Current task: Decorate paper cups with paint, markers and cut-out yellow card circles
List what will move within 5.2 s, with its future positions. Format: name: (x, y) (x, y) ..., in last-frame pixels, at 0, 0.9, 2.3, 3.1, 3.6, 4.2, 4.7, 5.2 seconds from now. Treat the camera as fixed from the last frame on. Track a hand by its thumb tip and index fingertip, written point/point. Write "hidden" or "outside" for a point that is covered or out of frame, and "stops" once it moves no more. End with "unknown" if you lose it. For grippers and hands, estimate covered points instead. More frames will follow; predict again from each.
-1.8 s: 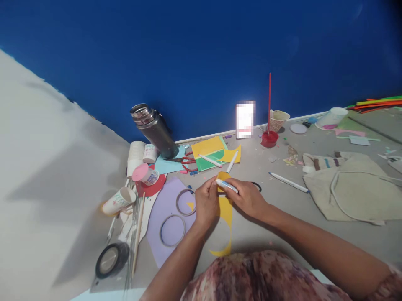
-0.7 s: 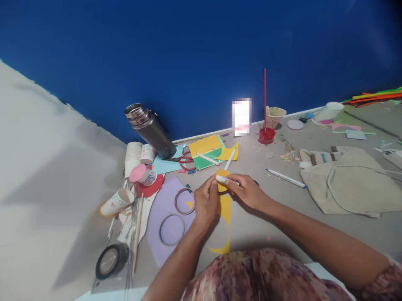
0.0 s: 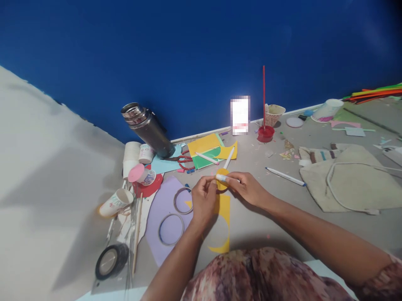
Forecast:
white and blue glue stick: (225, 178) (223, 179) (224, 178) (225, 179) (226, 177) (241, 165) (234, 168) (236, 165)
yellow card circle: (222, 178) (222, 178) (222, 177) (222, 177) (223, 181) (223, 183) (228, 187) (230, 188)
right hand: (223, 179)/(227, 188) (224, 177)/(235, 189) (225, 176)/(232, 186) (224, 177)/(229, 186) (227, 173)/(227, 182) (231, 171)/(235, 173) (225, 181)/(229, 166) (228, 179)/(229, 164)

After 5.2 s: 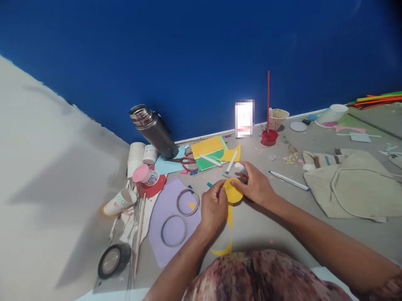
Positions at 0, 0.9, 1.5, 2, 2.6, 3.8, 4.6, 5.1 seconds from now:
white and blue glue stick: (240, 168) (244, 173) (240, 179) (244, 175) (248, 171) stops
white printed paper cup: (150, 177) (150, 177) (150, 177) (150, 177) (150, 177) (149, 179) (147, 175) (162, 176)
pink card circle: (141, 173) (141, 173) (141, 173) (141, 173) (141, 173) (140, 174) (146, 167) (149, 171)
left hand: (222, 189)/(228, 182) (221, 188)/(225, 181) (223, 189)/(227, 182) (219, 188)/(225, 181) (209, 181)/(216, 184) (148, 178)/(131, 165) (146, 170)/(128, 166) (161, 175)/(150, 165)
right hand: (232, 181)/(233, 167) (233, 177)/(235, 177) (233, 183)/(238, 187) (238, 177)/(242, 183) (240, 172)/(245, 179) stops

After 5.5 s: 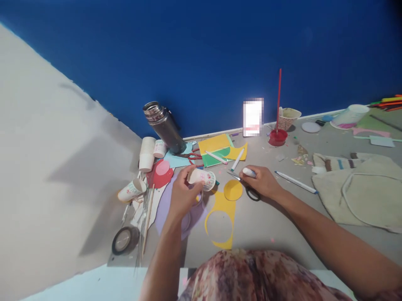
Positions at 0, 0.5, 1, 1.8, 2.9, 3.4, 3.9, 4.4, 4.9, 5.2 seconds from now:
white and blue glue stick: (249, 173) (248, 173) (247, 174) (245, 181) (240, 172) (245, 160) (234, 173) (230, 175) (229, 175) (233, 173)
white printed paper cup: (202, 179) (215, 180) (222, 184) (216, 186) (220, 190) (217, 168) (218, 165) stops
left hand: (203, 181)/(196, 167) (214, 184)/(210, 167) (223, 189)/(207, 163) (223, 193)/(218, 175) (226, 200)/(221, 181) (221, 173)/(212, 158) (237, 176)/(236, 170) (232, 174)/(231, 172) (230, 173)/(229, 171) (227, 175)/(219, 167)
right hand: (241, 174)/(244, 179) (243, 176)/(242, 177) (236, 179)/(243, 185) (238, 183)/(238, 180) (247, 172)/(238, 171) (249, 163)/(245, 161) (239, 178)/(237, 174) (240, 175)/(237, 189) (233, 183)/(236, 183) (238, 174)/(236, 176)

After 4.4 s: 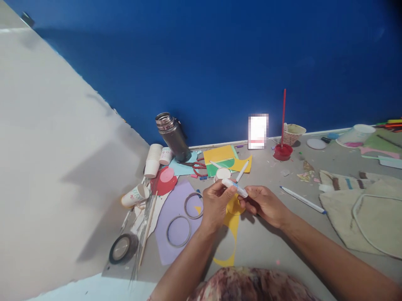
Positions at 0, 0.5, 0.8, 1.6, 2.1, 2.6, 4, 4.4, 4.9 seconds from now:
white and blue glue stick: (236, 187) (235, 187) (238, 185) (248, 186) (255, 186) (262, 184) (275, 207) (264, 208) (267, 194)
white printed paper cup: (223, 176) (223, 176) (223, 176) (226, 188) (234, 202) (239, 208) (238, 210) (247, 221) (246, 221)
left hand: (237, 186)/(236, 184) (235, 185)/(234, 183) (232, 187)/(225, 178) (229, 196)/(230, 179) (233, 212)/(242, 192) (237, 216)/(244, 196) (245, 226)/(245, 203) (251, 235)/(255, 213) (250, 236)/(252, 207)
right hand: (246, 187)/(242, 202) (239, 196)/(242, 195) (244, 187)/(241, 188) (244, 188)/(242, 184) (251, 185)/(250, 184) (259, 179)/(263, 187) (274, 205)/(272, 206) (263, 207)/(260, 207) (265, 188)/(266, 193)

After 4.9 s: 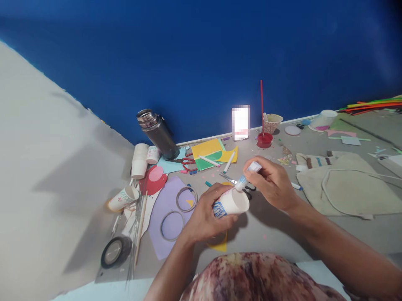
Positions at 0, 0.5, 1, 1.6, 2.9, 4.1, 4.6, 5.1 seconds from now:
white and blue glue stick: (248, 176) (252, 186) (247, 189) (257, 178) (245, 185) (248, 174) (243, 173) (234, 181)
white printed paper cup: (231, 203) (231, 199) (234, 205) (228, 196) (231, 209) (198, 190) (202, 190) (198, 191)
left hand: (236, 217)/(238, 192) (236, 211)/(238, 187) (233, 217)/(241, 200) (233, 207)/(232, 184) (239, 224)/(240, 200) (206, 193)/(196, 181) (210, 195)/(200, 181) (208, 197)/(197, 182)
right hand: (246, 172)/(247, 176) (250, 182)/(249, 185) (245, 191)/(244, 193) (255, 172)/(256, 180) (245, 183)/(243, 185) (249, 176)/(247, 174) (242, 178)/(240, 177) (237, 182)/(236, 182)

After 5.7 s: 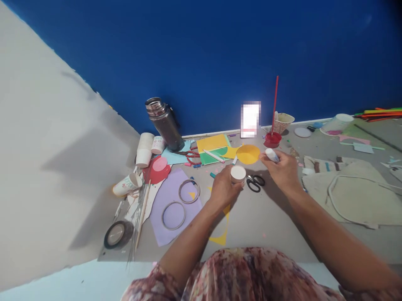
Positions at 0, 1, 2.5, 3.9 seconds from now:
white and blue glue stick: (272, 156) (252, 185) (256, 167) (254, 177)
yellow card circle: (248, 154) (233, 172) (239, 174) (238, 175)
white printed paper cup: (237, 176) (236, 185) stops
left hand: (240, 186)/(238, 173) (226, 169)/(221, 171) (232, 172)/(227, 172) (236, 180)/(237, 166)
right hand: (261, 156)/(267, 165) (246, 173)/(243, 175) (242, 168)/(247, 176) (242, 178)/(238, 166)

